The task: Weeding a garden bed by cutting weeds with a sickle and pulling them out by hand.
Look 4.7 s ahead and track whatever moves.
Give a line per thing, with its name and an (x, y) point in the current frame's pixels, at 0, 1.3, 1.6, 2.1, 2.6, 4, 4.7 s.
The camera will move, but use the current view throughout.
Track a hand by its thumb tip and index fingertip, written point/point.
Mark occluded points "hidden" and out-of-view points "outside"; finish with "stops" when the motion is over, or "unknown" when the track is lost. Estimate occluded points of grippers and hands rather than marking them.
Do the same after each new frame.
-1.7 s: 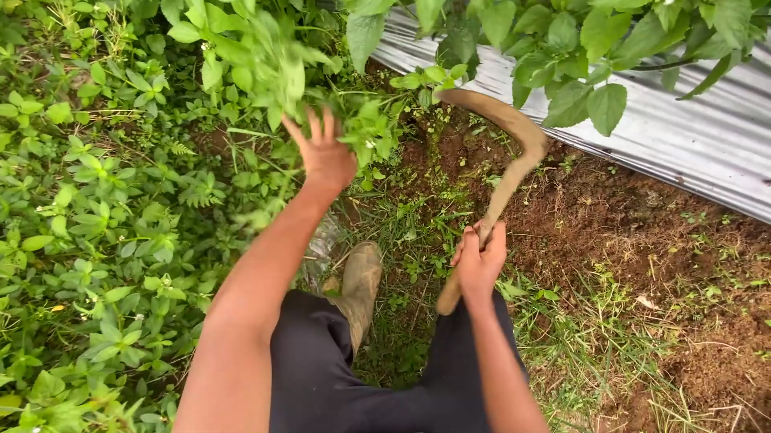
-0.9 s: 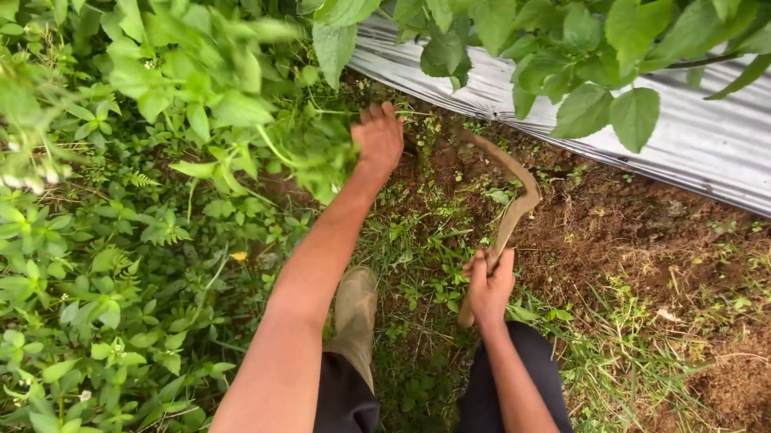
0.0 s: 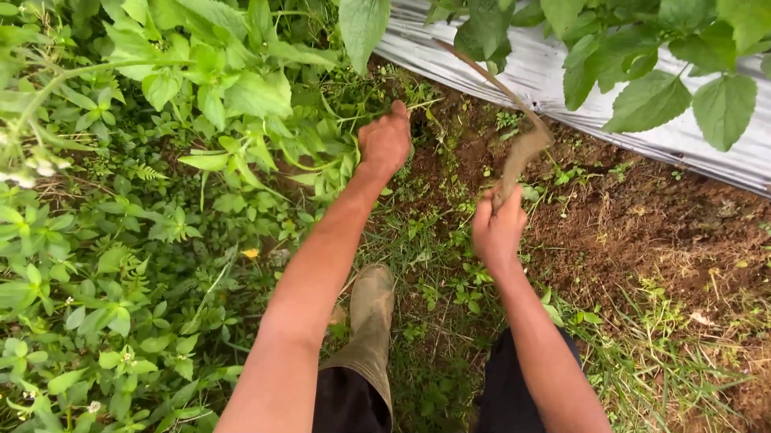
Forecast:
sickle with wooden handle: (520, 154) (462, 183) (457, 177) (490, 108) (477, 126) (483, 136) (426, 121)
bunch of long-stemmed weeds: (283, 120) (269, 124) (268, 106) (285, 110) (282, 117) (264, 154) (239, 150)
left hand: (403, 125)/(399, 121) (403, 149)/(388, 164) (395, 127)/(385, 111) (378, 121)/(364, 101) (345, 144)/(357, 112) (356, 175)/(352, 167) (345, 142)/(322, 105)
right hand: (488, 197)/(489, 192) (456, 236)/(457, 229) (448, 232)/(446, 229) (439, 164)/(440, 162) (428, 168)/(429, 167) (443, 187)/(443, 177) (402, 175)/(400, 174)

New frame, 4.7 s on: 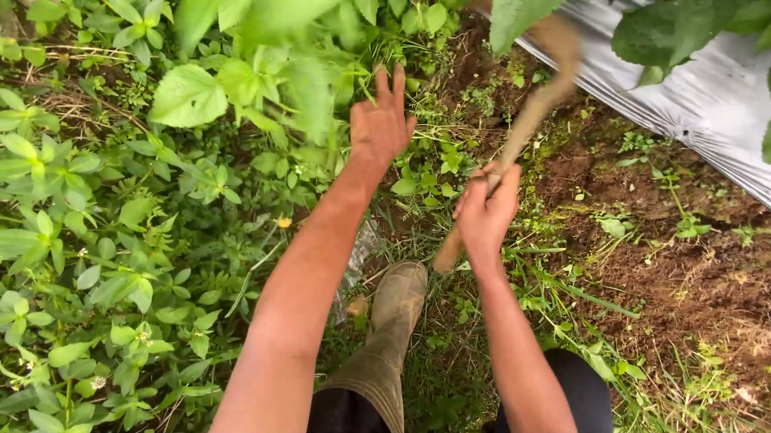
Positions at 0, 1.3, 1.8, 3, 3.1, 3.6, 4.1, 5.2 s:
sickle with wooden handle: (530, 118) (452, 133) (471, 139) (477, 191) (508, 168) (517, 203) (522, 163) (537, 174)
bunch of long-stemmed weeds: (295, 102) (268, 172) (264, 178) (290, 193) (294, 200) (306, 211) stops
left hand: (415, 118)/(401, 68) (408, 149)/(390, 137) (393, 166)/(382, 164) (449, 202)/(402, 141) (442, 209)/(400, 165) (422, 185)/(406, 201) (419, 194)/(408, 201) (405, 212)/(394, 218)
right hand: (480, 174)/(480, 173) (444, 187)/(450, 173) (463, 191)/(463, 184) (466, 238)/(467, 231) (489, 224)/(487, 216) (498, 256)/(497, 249) (500, 221)/(500, 204) (487, 221)/(487, 218)

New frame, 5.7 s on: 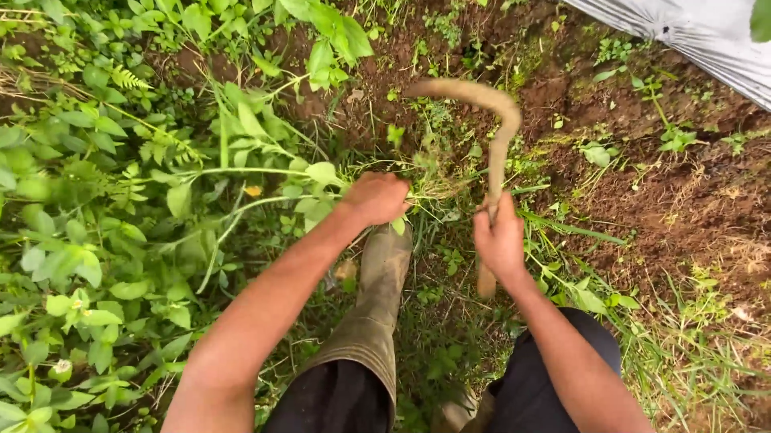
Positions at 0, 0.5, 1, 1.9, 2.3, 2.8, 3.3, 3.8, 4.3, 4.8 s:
sickle with wooden handle: (498, 159) (565, 165) (529, 170) (427, 95) (467, 45) (484, 62) (519, 111) (537, 134) (491, 204) (516, 185)
bunch of long-stemmed weeds: (289, 180) (337, 125) (328, 108) (245, 130) (256, 131) (262, 142) (297, 148) (298, 155) (309, 143) (323, 148)
left hand: (403, 206)/(393, 210) (459, 156)/(460, 129) (443, 132)/(438, 141) (349, 125)/(318, 59) (359, 125)/(340, 121) (360, 148)/(345, 147) (388, 176)/(388, 163) (396, 216)/(381, 184) (407, 185)/(418, 155) (409, 181)/(420, 167)
right hand: (482, 212)/(480, 209) (530, 216)/(530, 213) (507, 224)/(505, 221) (418, 152)/(433, 136) (425, 113)/(435, 79) (447, 133)/(444, 126) (495, 177)/(491, 173) (507, 187)/(504, 183) (482, 243)/(479, 243) (502, 235)/(506, 236)

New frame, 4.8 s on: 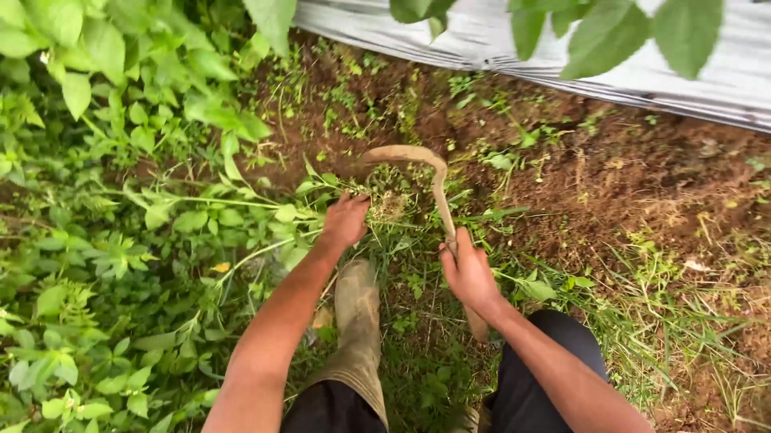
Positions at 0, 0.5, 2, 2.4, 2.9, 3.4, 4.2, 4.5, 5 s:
sickle with wooden handle: (442, 204) (459, 175) outside outside outside outside outside outside outside
bunch of long-stemmed weeds: (283, 214) (271, 221) (461, 224) (733, 335) outside outside stops
left hand: (361, 224)/(369, 209) (358, 233)/(352, 235) outside outside outside outside unknown
right hand: (443, 251)/(447, 250) (445, 223)/(447, 223) outside outside outside outside outside outside outside

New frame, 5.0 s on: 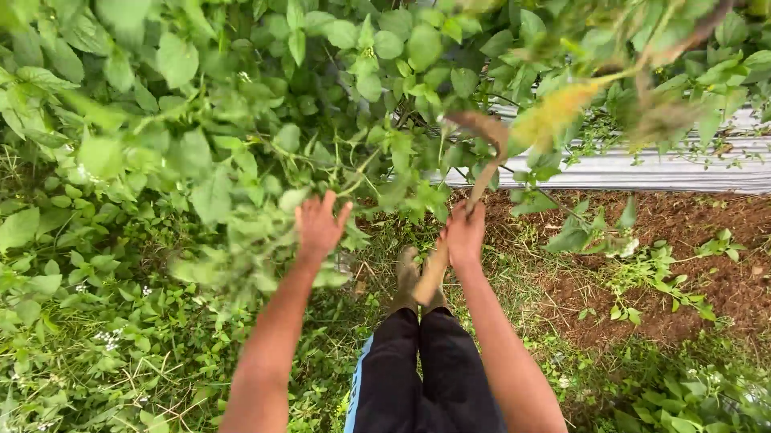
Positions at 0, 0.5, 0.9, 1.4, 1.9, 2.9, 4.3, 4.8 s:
sickle with wooden handle: (482, 184) (395, 181) (398, 167) (486, 130) (470, 131) (399, 174) (437, 203) (438, 208)
broad-leaved weed clump: (343, 186) (344, 196) (330, 187) (359, 192) (358, 180) (374, 170) (403, 174) (423, 172)
left hand: (351, 204)/(337, 205) (370, 263)/(359, 217) (388, 180)/(361, 153) (377, 220)/(366, 183) (375, 219)/(365, 186) (386, 224)/(366, 191) (392, 187)/(392, 158) (463, 125)/(463, 128)
right hand: (458, 210)/(456, 206) (387, 214)/(397, 199) (395, 190)/(395, 193) (464, 147)/(464, 146) (443, 148)/(446, 146) (389, 190)/(388, 199) (421, 226)/(413, 233) (425, 229)/(427, 230)

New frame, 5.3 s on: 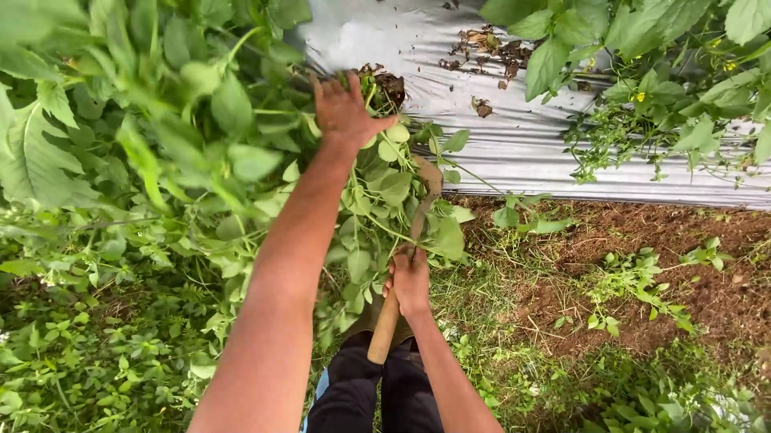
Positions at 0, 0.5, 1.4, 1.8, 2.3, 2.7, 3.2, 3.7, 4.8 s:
sickle with wooden handle: (419, 220) (422, 222) (515, 227) (513, 135) (536, 127) (518, 122) (441, 136) (457, 148) (507, 162)
broad-leaved weed clump: (379, 192) (376, 198) (355, 173) (365, 180) (380, 183) (383, 183) (375, 191) (381, 191) (390, 179)
left hand: (403, 117)/(349, 68) (412, 120)/(353, 75) (339, 152)/(349, 76) (369, 152)/(342, 69) (372, 152)/(349, 112) (367, 152)/(353, 117) (376, 148)/(358, 121) (371, 154)/(352, 128) (414, 140)/(358, 130)
right hand: (398, 258)/(398, 255) (389, 277)/(391, 275) (466, 266)/(474, 259) (472, 192)/(483, 168) (496, 175)/(481, 159) (496, 158)/(474, 174) (447, 182)/(446, 178) (440, 205)/(438, 212) (474, 216)/(465, 221)

